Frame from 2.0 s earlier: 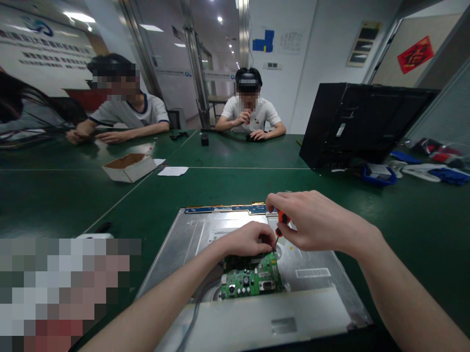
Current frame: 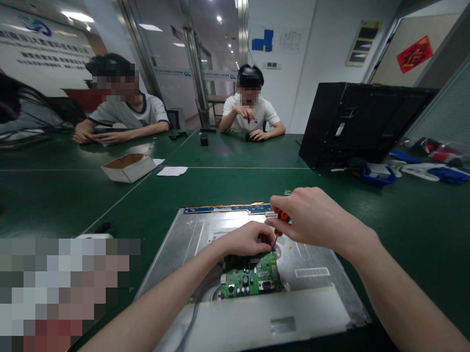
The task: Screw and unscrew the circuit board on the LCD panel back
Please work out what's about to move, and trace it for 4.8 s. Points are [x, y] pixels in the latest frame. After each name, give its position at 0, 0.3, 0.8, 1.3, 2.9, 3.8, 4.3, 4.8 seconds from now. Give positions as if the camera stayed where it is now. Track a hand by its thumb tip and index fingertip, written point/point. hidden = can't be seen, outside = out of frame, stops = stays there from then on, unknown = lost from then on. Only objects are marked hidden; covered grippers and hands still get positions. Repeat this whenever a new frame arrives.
right hand: [272, 218]/[282, 217] [273, 216]/[280, 215] [284, 230]/[275, 221] [280, 224]/[275, 219] [282, 224]/[277, 218] [283, 224]/[274, 217] [281, 226]/[272, 218] [279, 224]/[277, 218]

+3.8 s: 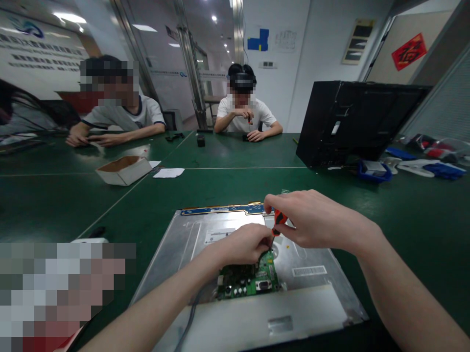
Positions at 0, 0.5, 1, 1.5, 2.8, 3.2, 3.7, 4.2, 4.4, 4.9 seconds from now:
right hand: [279, 224]/[270, 217] [277, 226]/[268, 218] [275, 224]/[272, 218] [275, 224]/[273, 220] [277, 226]/[275, 220] [270, 224]/[278, 221] [274, 231]/[272, 223] [276, 230]/[272, 222] [269, 226]/[272, 221] [270, 230]/[271, 221]

